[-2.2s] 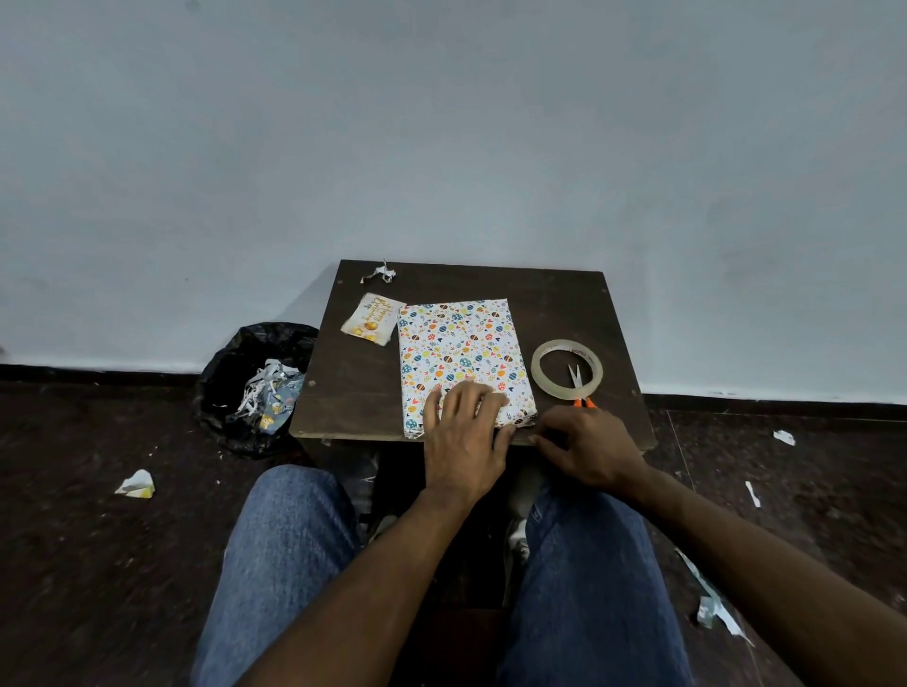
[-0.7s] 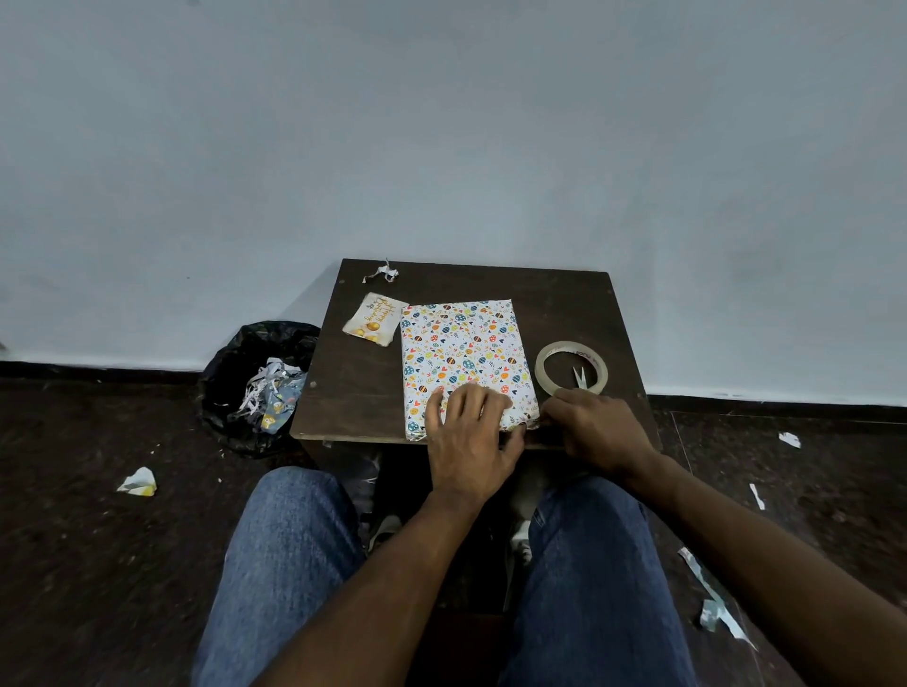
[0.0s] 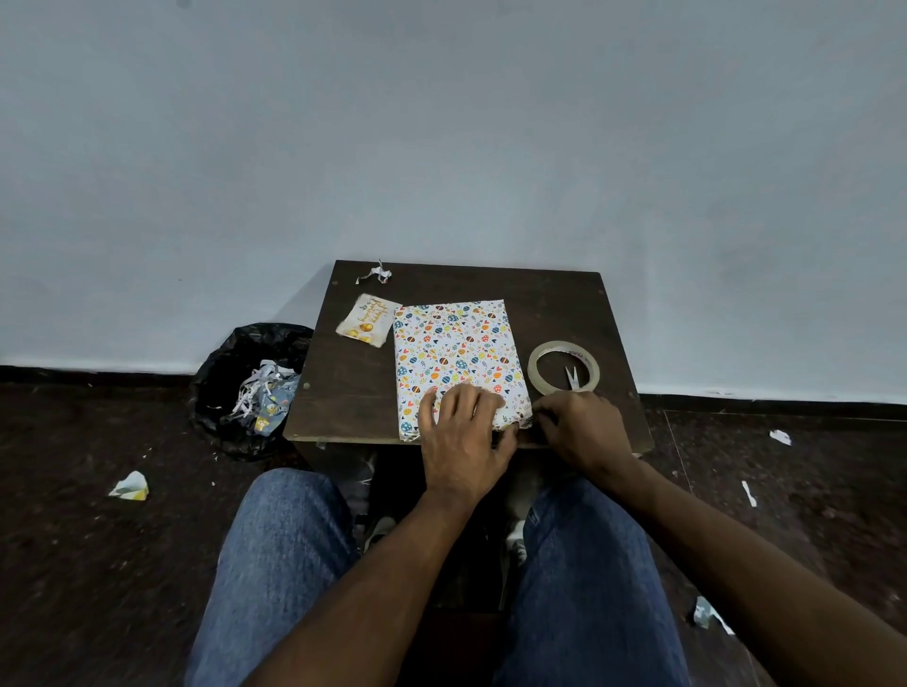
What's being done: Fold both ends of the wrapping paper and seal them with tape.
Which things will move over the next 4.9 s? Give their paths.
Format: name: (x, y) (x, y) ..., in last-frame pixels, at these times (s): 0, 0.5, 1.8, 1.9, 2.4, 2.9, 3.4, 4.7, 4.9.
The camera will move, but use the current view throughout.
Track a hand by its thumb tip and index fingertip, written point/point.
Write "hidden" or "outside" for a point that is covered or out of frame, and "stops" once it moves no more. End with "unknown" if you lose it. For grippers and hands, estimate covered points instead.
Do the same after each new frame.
roll of clear tape: (563, 370) (563, 370) (554, 365) (557, 366) (557, 352) (478, 384) (489, 404) (472, 483) (475, 482)
left hand: (510, 427)/(494, 409) (510, 427)/(494, 410) (433, 437)/(410, 394) (431, 438)/(409, 393) (431, 434)/(413, 384) (449, 383)/(460, 388) (456, 416)/(458, 418) (467, 444)/(470, 436) (465, 441)/(468, 444)
right hand: (539, 407)/(529, 409) (542, 410)/(526, 403) (538, 375)/(539, 378) (552, 386)/(552, 376) (550, 372)/(552, 382) (457, 419)/(462, 418) (467, 441)/(476, 433) (462, 461)/(456, 451) (463, 461)/(456, 449)

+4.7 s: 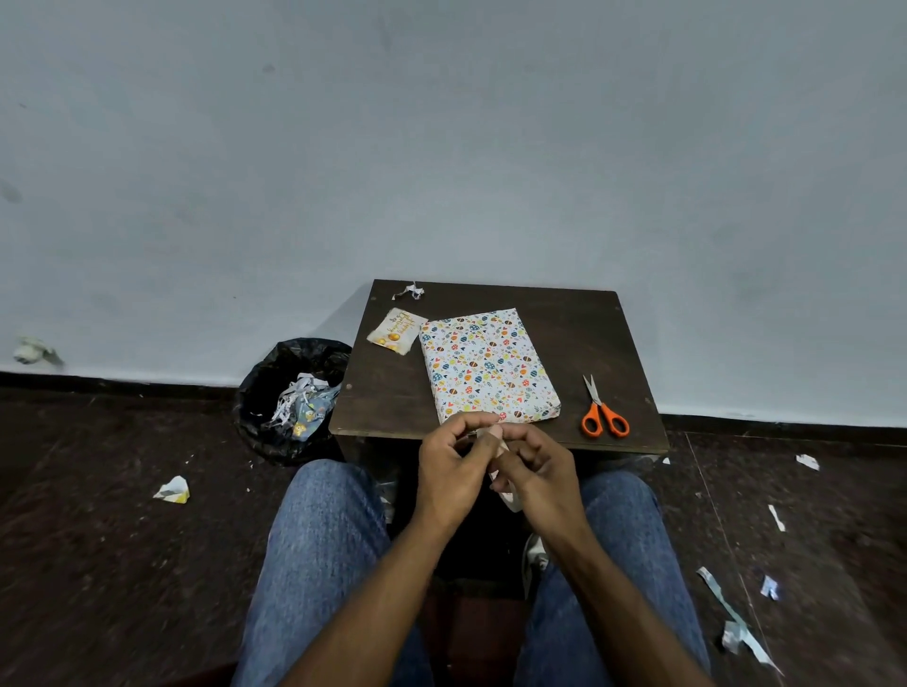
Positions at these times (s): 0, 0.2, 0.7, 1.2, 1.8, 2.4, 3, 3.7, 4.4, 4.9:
orange-handled scissors: (599, 409) (599, 409) (599, 409) (599, 409) (599, 409) (595, 411) (576, 422) (543, 450) (571, 441) (597, 409)
left hand: (496, 430)/(499, 423) (494, 428)/(497, 429) (491, 425)/(493, 431) (498, 448)/(493, 404) (496, 439)/(490, 395) (494, 444)/(494, 401) (488, 432)/(493, 404) (502, 442)/(509, 414) (494, 436)/(495, 400) (499, 447)/(493, 388)
right hand: (492, 446)/(486, 436) (493, 446)/(486, 435) (494, 440)/(483, 432) (498, 463)/(500, 425) (525, 441)/(523, 433) (589, 432)/(616, 432) (577, 438)/(590, 449) (548, 474)/(584, 454) (570, 468)/(609, 459) (610, 430)/(613, 434)

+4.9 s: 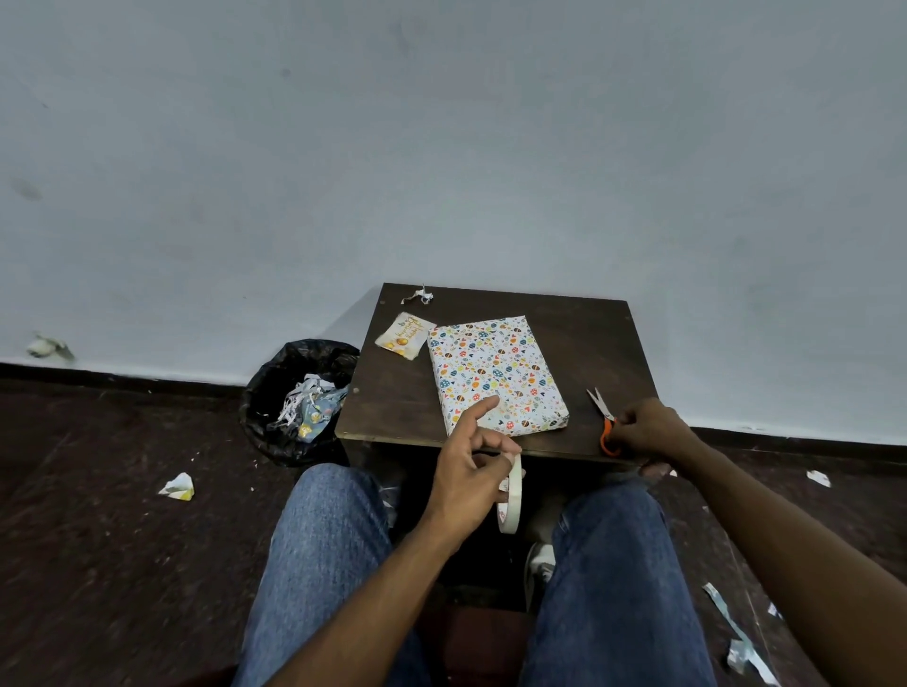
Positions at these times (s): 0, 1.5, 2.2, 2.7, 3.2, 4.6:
roll of clear tape: (510, 492) (536, 418) (598, 388) stops
left hand: (506, 457)/(501, 398) (511, 427)/(471, 382) (485, 435)/(475, 402) (482, 440)/(475, 406) (440, 428)/(431, 389) (440, 328)/(446, 323)
right hand: (619, 442)/(622, 446) (511, 450)/(535, 457) (587, 408)/(591, 398) (475, 407)/(472, 418) (497, 432)/(494, 438) (494, 413)/(491, 418)

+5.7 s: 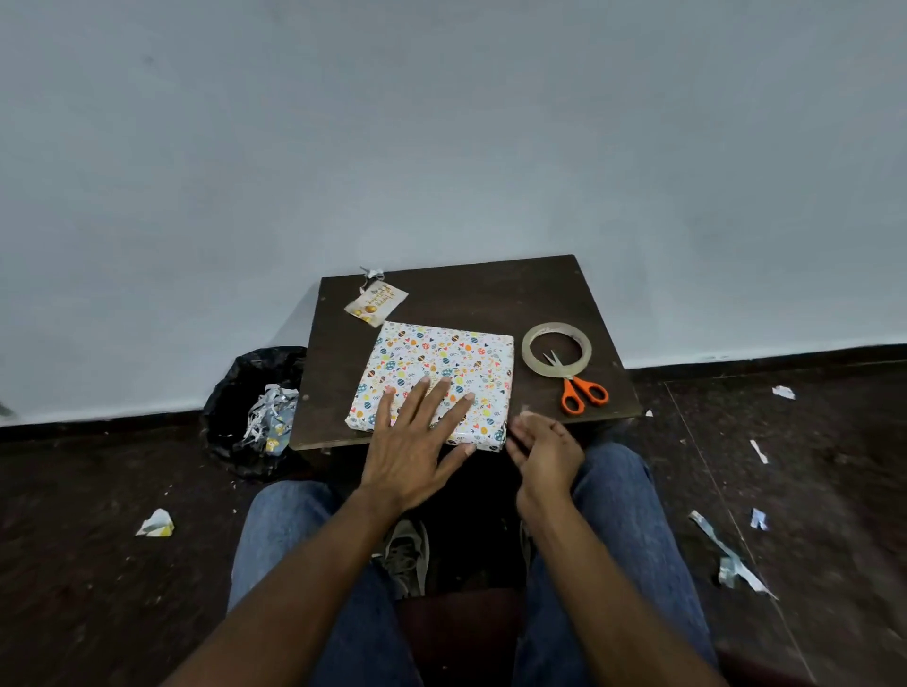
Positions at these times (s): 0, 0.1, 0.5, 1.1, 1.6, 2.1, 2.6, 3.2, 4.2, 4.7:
left hand: (469, 442)/(465, 395) (468, 439)/(465, 394) (460, 429)/(451, 387) (461, 430)/(451, 387) (462, 430)/(452, 388) (462, 429)/(453, 388) (463, 429)/(454, 388) (462, 428)/(453, 388) (461, 430)/(452, 390) (395, 396)/(375, 374)
right hand: (519, 421)/(519, 416) (512, 431)/(510, 425) (506, 425)/(501, 419) (493, 432)/(489, 438) (492, 432)/(497, 442) (489, 427)/(496, 445) (487, 430)/(489, 445) (485, 428)/(468, 445) (474, 453)/(479, 435) (484, 398)/(488, 410)

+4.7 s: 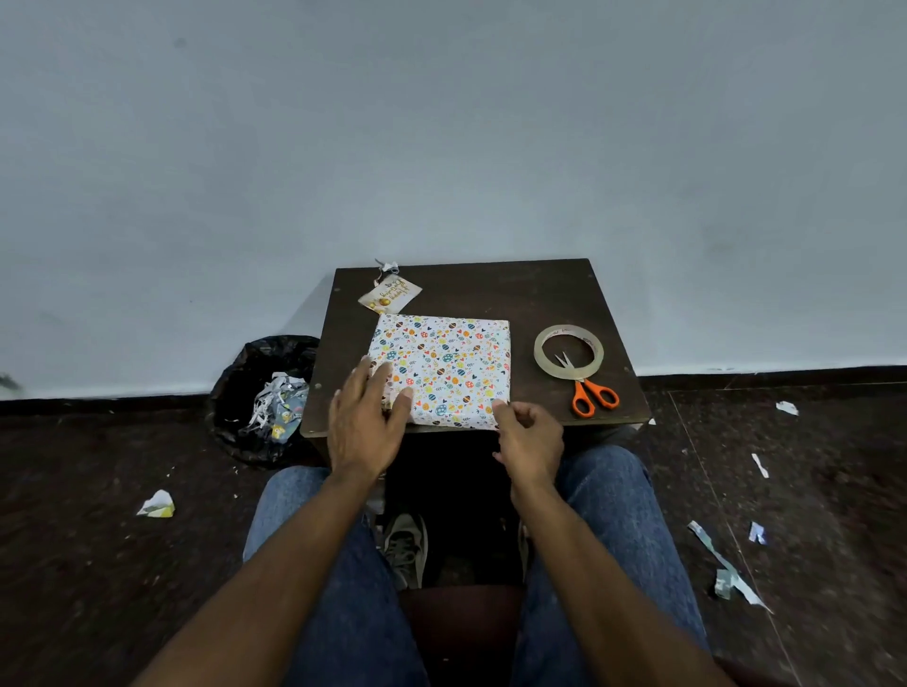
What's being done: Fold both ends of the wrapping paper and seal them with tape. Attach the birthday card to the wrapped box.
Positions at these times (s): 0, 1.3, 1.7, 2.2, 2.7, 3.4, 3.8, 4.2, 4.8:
box wrapped in patterned paper: (438, 370) (422, 316) (437, 370) stops
birthday card: (390, 295) (390, 295) (390, 295) (390, 295) (394, 297) (396, 301) (388, 310) (376, 301) (375, 262)
crumpled white paper scrap: (387, 268) (387, 268) (387, 268) (387, 268) (387, 268) (408, 280) (392, 286) (384, 289) (371, 294)
left hand: (409, 389)/(388, 367) (364, 374)/(351, 326) (377, 367)/(375, 328) (398, 341)/(390, 314) (393, 304)/(362, 291) (387, 314)/(387, 292) (377, 315)/(376, 280) (363, 294)/(365, 276) (360, 275)/(356, 270)
right hand: (497, 396)/(500, 408) (523, 310)/(493, 298) (494, 349)/(493, 332) (433, 353)/(460, 320) (430, 353)/(455, 315) stops

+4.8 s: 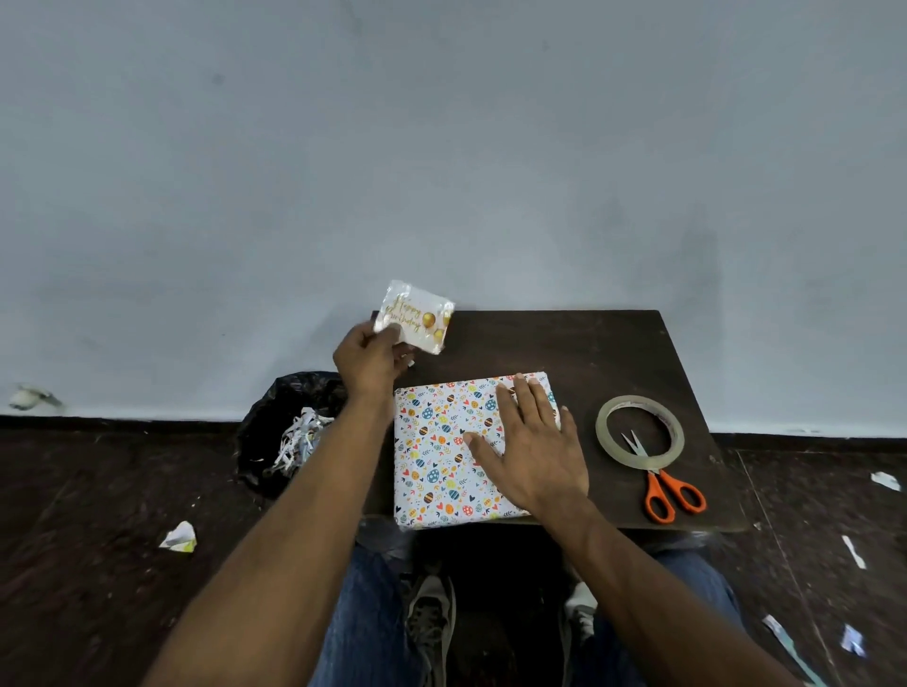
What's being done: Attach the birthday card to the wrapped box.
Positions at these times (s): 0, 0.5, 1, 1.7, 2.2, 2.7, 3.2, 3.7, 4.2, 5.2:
roll of clear tape: (639, 432) (639, 432) (639, 432) (639, 432) (639, 432) (639, 432) (637, 430) (599, 417) (531, 442) (538, 452)
birthday card: (415, 316) (472, 444) (469, 451) (467, 451) (467, 451) (468, 450) (473, 451) (476, 452) (471, 460) (471, 460)
left hand: (397, 331)/(393, 326) (450, 444)/(433, 422) (439, 454)/(423, 451) (450, 471)/(440, 423) (454, 466)/(439, 425) (448, 459)/(442, 428) (445, 460)/(447, 438) (445, 468)/(453, 460) (472, 446)/(476, 444) (499, 464)/(506, 471)
right hand: (473, 428)/(502, 380) (495, 454)/(497, 410) (500, 437)/(483, 410) (493, 456)/(498, 416) (499, 454)/(497, 424) (501, 445)/(495, 418) (617, 467)/(629, 448) (575, 439)/(585, 442) (501, 462)/(511, 458) (506, 481)/(520, 479)

